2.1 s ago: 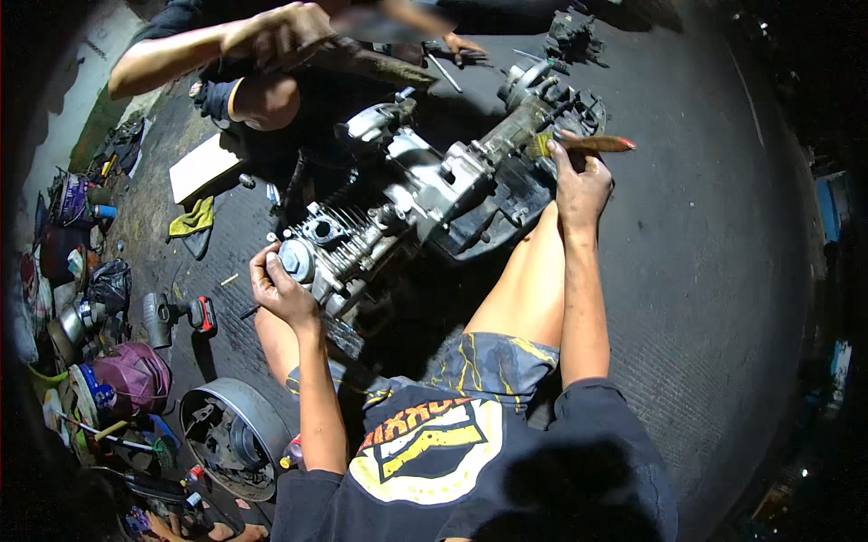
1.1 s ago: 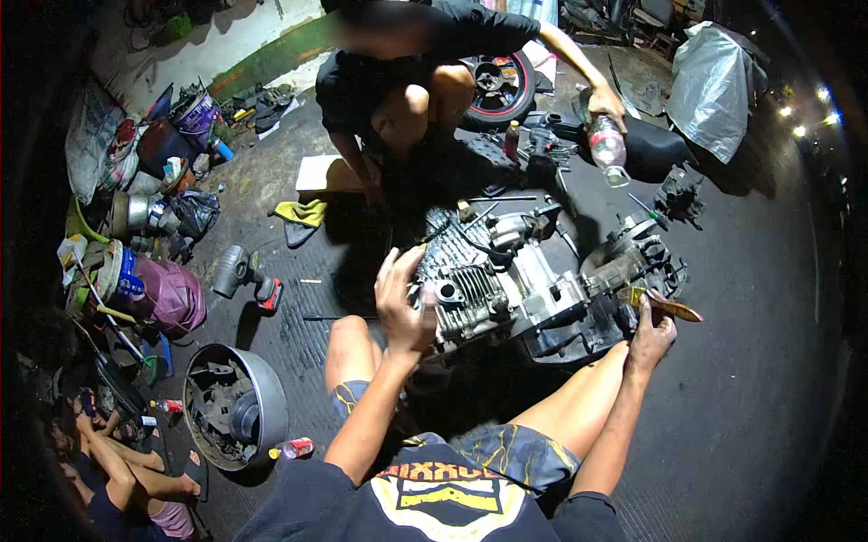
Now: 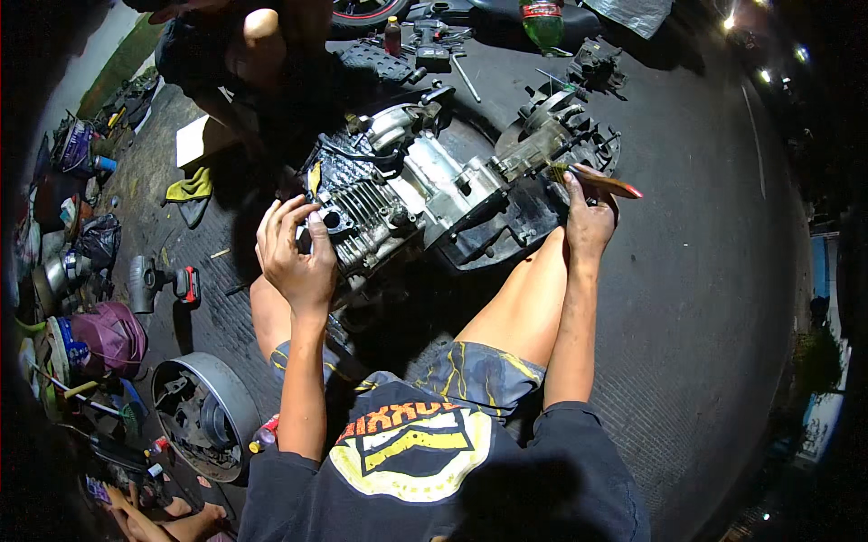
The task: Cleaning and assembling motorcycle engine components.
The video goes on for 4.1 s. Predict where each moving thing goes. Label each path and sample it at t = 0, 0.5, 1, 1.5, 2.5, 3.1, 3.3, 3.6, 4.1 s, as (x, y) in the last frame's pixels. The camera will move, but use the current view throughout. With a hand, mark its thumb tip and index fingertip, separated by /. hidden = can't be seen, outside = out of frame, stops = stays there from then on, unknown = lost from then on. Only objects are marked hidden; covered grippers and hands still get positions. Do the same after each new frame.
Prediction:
wooden paintbrush with red tip: (594, 180) (591, 176) (576, 119) (574, 114) (573, 138) (545, 140) (571, 122) (549, 131) (555, 113)
silver motorcycle engine block: (441, 194) (428, 196) (432, 194) (421, 194) (425, 193) (413, 197) (417, 196) (415, 199) (423, 194)
right hand: (567, 176)/(576, 168) (563, 173)/(569, 165) (563, 125)/(577, 123) (553, 131)/(564, 121) (570, 153)/(560, 141) (544, 157)/(537, 142) (568, 137)/(569, 128) (549, 146)/(553, 134) (545, 135)/(550, 123)

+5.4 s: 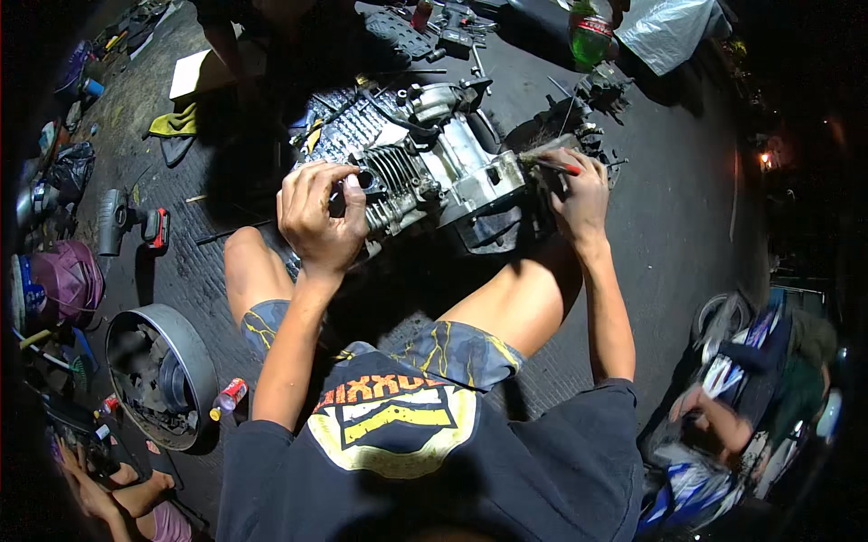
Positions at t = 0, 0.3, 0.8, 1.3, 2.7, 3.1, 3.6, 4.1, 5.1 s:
wooden paintbrush with red tip: (553, 164) (583, 127) (564, 127) (582, 138) hidden hidden hidden hidden (552, 144)
silver motorcycle engine block: (450, 178) (460, 180) (458, 177) (463, 173) (418, 170) (423, 166) (421, 158) (421, 167) (422, 179)
left hand: (349, 180)/(349, 174) (345, 185)/(346, 179) (345, 185)/(346, 179) (357, 173)/(356, 169) (390, 165)/(376, 161) (388, 165)/(375, 161) (393, 162)/(381, 159) (393, 159)/(379, 156) (358, 183)/(354, 178)
right hand: (539, 184)/(536, 160) (568, 143)/(577, 132) (556, 159)/(561, 141) (567, 160)/(571, 147) (484, 80)/(480, 79) (539, 105)/(532, 105) (592, 131)/(582, 135) (616, 156)/(612, 151) (559, 152)/(558, 136)

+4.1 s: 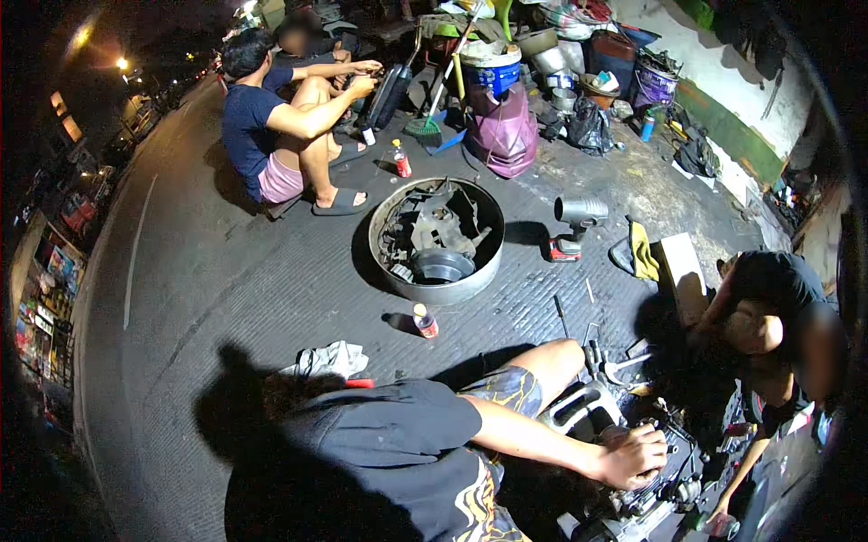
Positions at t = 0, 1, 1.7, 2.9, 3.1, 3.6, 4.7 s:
silver motorcycle engine block: (651, 496) (644, 499) (639, 518) stops
left hand: (655, 477)/(657, 467) (642, 461)/(645, 456) (644, 461)/(649, 460) (645, 460)/(647, 458) (644, 461)/(648, 459) (647, 459)/(649, 455) (648, 449)/(649, 446)

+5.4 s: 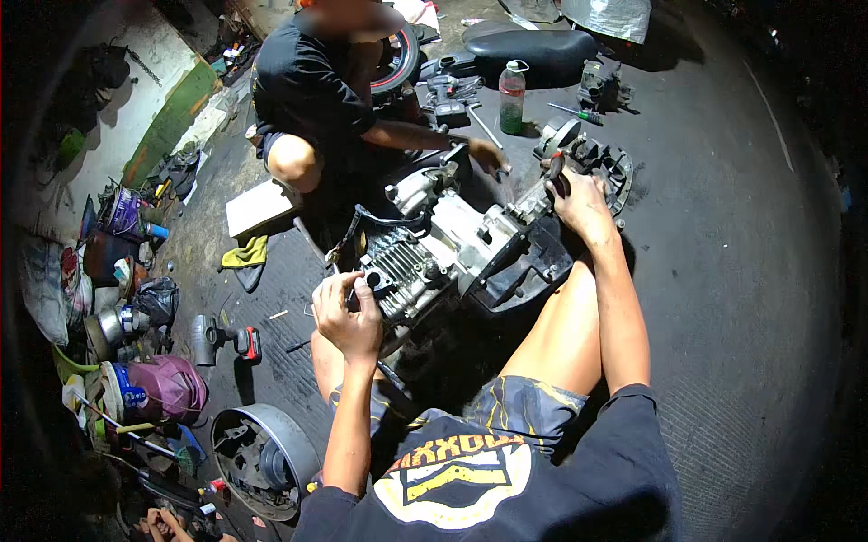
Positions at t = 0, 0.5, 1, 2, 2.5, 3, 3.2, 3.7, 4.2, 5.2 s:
wooden paintbrush with red tip: (556, 169) (551, 181) (548, 186) (560, 161) (566, 214) (580, 220) (574, 229) (551, 184) (544, 156) (549, 146)
right hand: (550, 187)/(549, 169) (554, 193)/(543, 173) (543, 191)/(543, 180) (537, 183)/(544, 173) (552, 226)/(552, 213) (565, 231)/(563, 221) (559, 238)/(557, 231) (533, 214)/(539, 202) (541, 172)/(547, 162) (537, 171)/(544, 159)

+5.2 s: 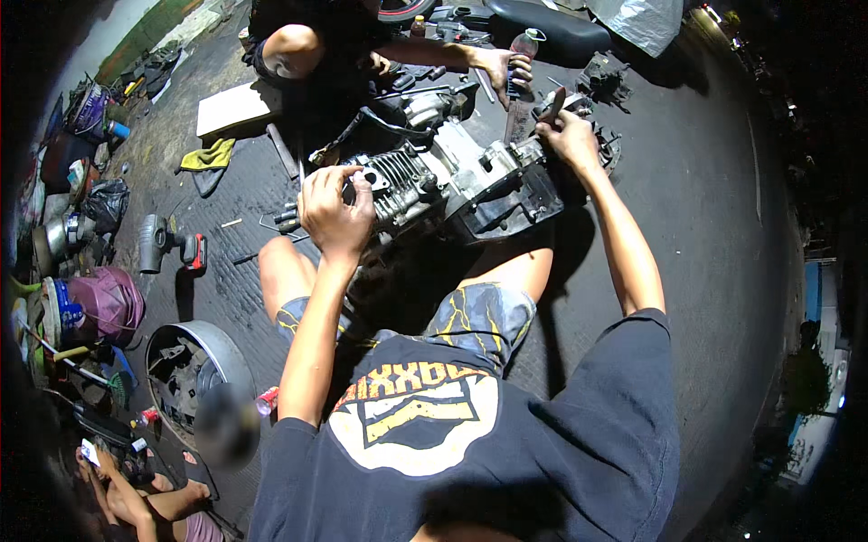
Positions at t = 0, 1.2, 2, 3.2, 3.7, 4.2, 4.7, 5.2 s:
wooden paintbrush with red tip: (553, 110) (564, 109) (557, 125) (522, 120) (459, 118) (461, 140) (441, 131) (513, 139)
silver motorcycle engine block: (457, 173) (456, 178) (442, 180) (437, 179) (439, 186) (441, 189) (426, 196) (425, 179)
right hand: (536, 127)/(544, 119) (552, 135)/(556, 123) (539, 139)/(545, 132) (499, 135)/(504, 123) (448, 142)/(445, 128) (446, 154)/(454, 143) (440, 149)/(431, 130) (481, 156)/(482, 143)

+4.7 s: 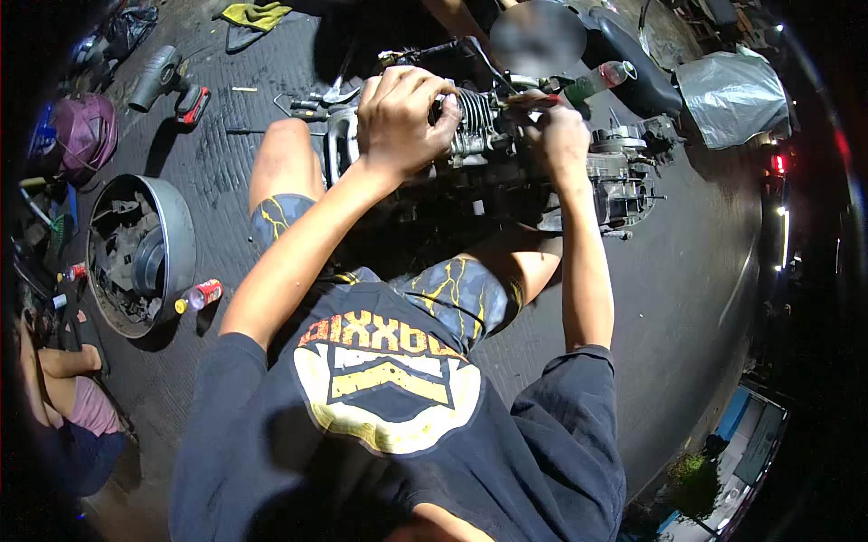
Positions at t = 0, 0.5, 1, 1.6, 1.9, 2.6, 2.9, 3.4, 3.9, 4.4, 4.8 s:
wooden paintbrush with red tip: (532, 102) (594, 149) (606, 191) (601, 190) (600, 191) (595, 191) (598, 189) (597, 183) (596, 182) (593, 185) (602, 192)
silver motorcycle engine block: (499, 152) (509, 137) (523, 150) (528, 148) (526, 150) (523, 147) (527, 142) (525, 139) (524, 136) (525, 146) (531, 146)
right hand: (520, 117)/(523, 96) (557, 146)/(563, 135) (592, 166)/(598, 169) (587, 164)/(597, 166) (586, 163)/(596, 165) (583, 167)/(593, 171) (584, 164)/(593, 166) (583, 164)/(592, 165) (581, 159)/(591, 159) (583, 165)/(592, 163) (588, 166)/(594, 164)

